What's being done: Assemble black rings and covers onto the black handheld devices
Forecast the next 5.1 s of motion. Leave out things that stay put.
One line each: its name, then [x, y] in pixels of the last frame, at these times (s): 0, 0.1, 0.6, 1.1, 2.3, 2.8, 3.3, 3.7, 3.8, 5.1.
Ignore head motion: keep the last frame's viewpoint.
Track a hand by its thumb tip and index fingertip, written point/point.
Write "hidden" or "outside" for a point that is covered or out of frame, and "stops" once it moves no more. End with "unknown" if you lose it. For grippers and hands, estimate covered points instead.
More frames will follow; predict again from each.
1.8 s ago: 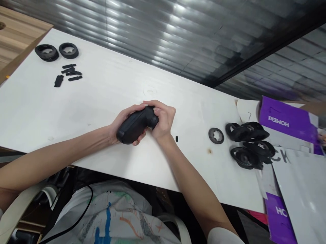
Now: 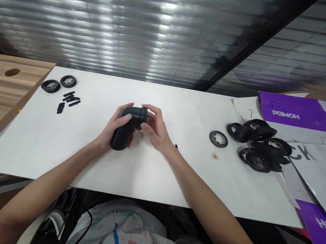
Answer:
left hand: [133, 113]/[133, 104] [134, 114]/[134, 103] [134, 119]/[134, 103] [134, 119]/[132, 103] [133, 116]/[135, 108] [136, 118]/[136, 115] [134, 115]/[135, 116] [132, 109]/[132, 117] [130, 107]/[132, 118] [127, 109]/[135, 112]
right hand: [140, 122]/[140, 107] [142, 121]/[141, 108] [147, 114]/[142, 113] [145, 118]/[139, 113] [144, 118]/[141, 111] [145, 115]/[139, 114] [144, 113]/[140, 113] [142, 116]/[139, 110] stops

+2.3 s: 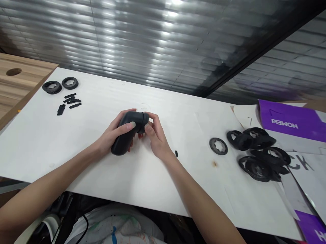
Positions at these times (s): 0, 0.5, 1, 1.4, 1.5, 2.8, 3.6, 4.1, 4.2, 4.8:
black handheld lint shaver: [127, 131] [128, 133] [127, 132] [127, 130] [126, 130] [129, 131] [132, 126] [131, 132] [131, 132] [128, 129]
left hand: [134, 120]/[136, 112] [137, 123]/[137, 119] [135, 120]/[135, 120] [133, 113]/[132, 121] [131, 111]/[133, 122] [129, 113]/[136, 116] [128, 114]/[132, 122] [131, 109]/[127, 128] [130, 108]/[130, 126] [122, 101]/[134, 118]
right hand: [145, 123]/[141, 115] [146, 120]/[140, 118] [145, 119]/[141, 117] [143, 121]/[140, 114] [143, 120]/[140, 113] [145, 119]/[140, 114] [134, 144]/[134, 119] [126, 158]/[127, 120] [128, 152]/[127, 119] [130, 144]/[126, 127]

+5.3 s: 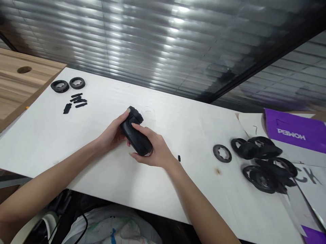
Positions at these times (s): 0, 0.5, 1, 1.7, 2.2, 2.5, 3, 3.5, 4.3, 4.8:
black handheld lint shaver: [135, 134] [137, 127] [137, 124] [136, 128] [134, 126] [134, 126] [136, 127] [136, 128] [136, 130] [137, 131]
dark translucent plastic cover: [147, 135] [148, 130] [149, 122] [169, 115] [164, 117] [163, 118] [150, 117] [158, 122] [154, 128] [155, 133]
left hand: [131, 107]/[139, 117] [134, 124]/[133, 108] [129, 112]/[130, 107] [124, 109]/[132, 110] [122, 108]/[131, 110] [123, 108]/[132, 111] [124, 109]/[133, 111] [125, 112]/[134, 111] [129, 114]/[134, 112] [130, 118]/[134, 113]
right hand: [130, 153]/[129, 124] [153, 124]/[143, 115] [149, 121]/[152, 119] [174, 106]/[169, 120] [173, 109]/[162, 111] [168, 111]/[164, 113] [155, 119]/[147, 114] [166, 113]/[152, 113] [148, 127]/[148, 119] [155, 130]/[149, 122]

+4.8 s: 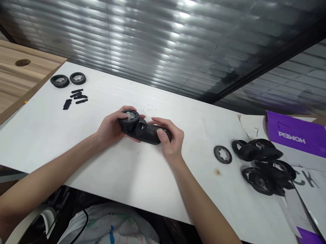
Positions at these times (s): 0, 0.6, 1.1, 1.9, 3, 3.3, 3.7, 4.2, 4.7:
black handheld lint shaver: [139, 129] [139, 129] [140, 128] [139, 128] [133, 121] [133, 124] stops
dark translucent plastic cover: [156, 132] [154, 132] [151, 131] [150, 132] [144, 131] [141, 137] stops
left hand: [132, 116]/[135, 111] [132, 117]/[136, 111] [133, 116]/[136, 111] [134, 113]/[138, 113] [144, 129]/[129, 100] [144, 124]/[134, 112] [142, 120]/[134, 114] [143, 120]/[134, 112] [143, 118]/[135, 111]
right hand: [157, 129]/[151, 121] [153, 134]/[147, 124] [145, 135]/[145, 118] [144, 132]/[141, 123] [149, 132]/[140, 124] [135, 146]/[134, 121] [136, 140]/[131, 119] stops

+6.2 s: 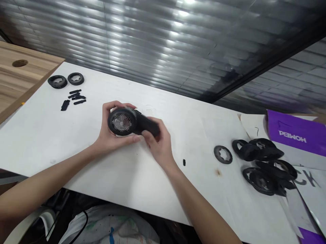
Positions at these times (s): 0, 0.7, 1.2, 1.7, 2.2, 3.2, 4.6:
black handheld lint shaver: [132, 123] [157, 149] [147, 132] [145, 130] [153, 145] [155, 147] [143, 133]
dark translucent plastic cover: [149, 127] [170, 144] [172, 141] [171, 138] [173, 138] hidden [154, 135]
left hand: [145, 140]/[125, 109] [151, 171]/[164, 136] [145, 154]/[151, 118] [147, 149]/[150, 117] [148, 173]/[170, 138] [145, 170]/[168, 135] [136, 134]/[151, 118]
right hand: [139, 129]/[142, 122] [183, 115]/[168, 129] [196, 112]/[182, 133] [199, 116]/[182, 132] [208, 118]/[180, 134] [195, 120]/[175, 127] [165, 120]/[161, 119]

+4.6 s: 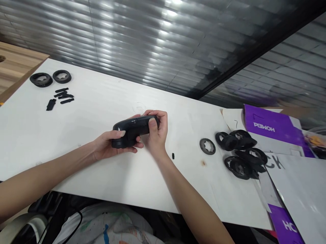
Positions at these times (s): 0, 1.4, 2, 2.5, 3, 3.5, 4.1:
dark translucent plastic cover: [144, 131] [143, 130] [142, 130] [142, 128] [148, 127] stops
left hand: [125, 131]/[142, 115] [123, 123]/[140, 118] [123, 127]/[138, 117] [125, 124]/[137, 119] [124, 107]/[138, 132] [131, 129]/[138, 116] [125, 134]/[136, 119]
right hand: [153, 116]/[150, 116] [129, 135]/[146, 117] [127, 133]/[144, 116] [126, 130]/[144, 116] [136, 120]/[148, 121] [144, 114]/[148, 122] [141, 115]/[146, 122]

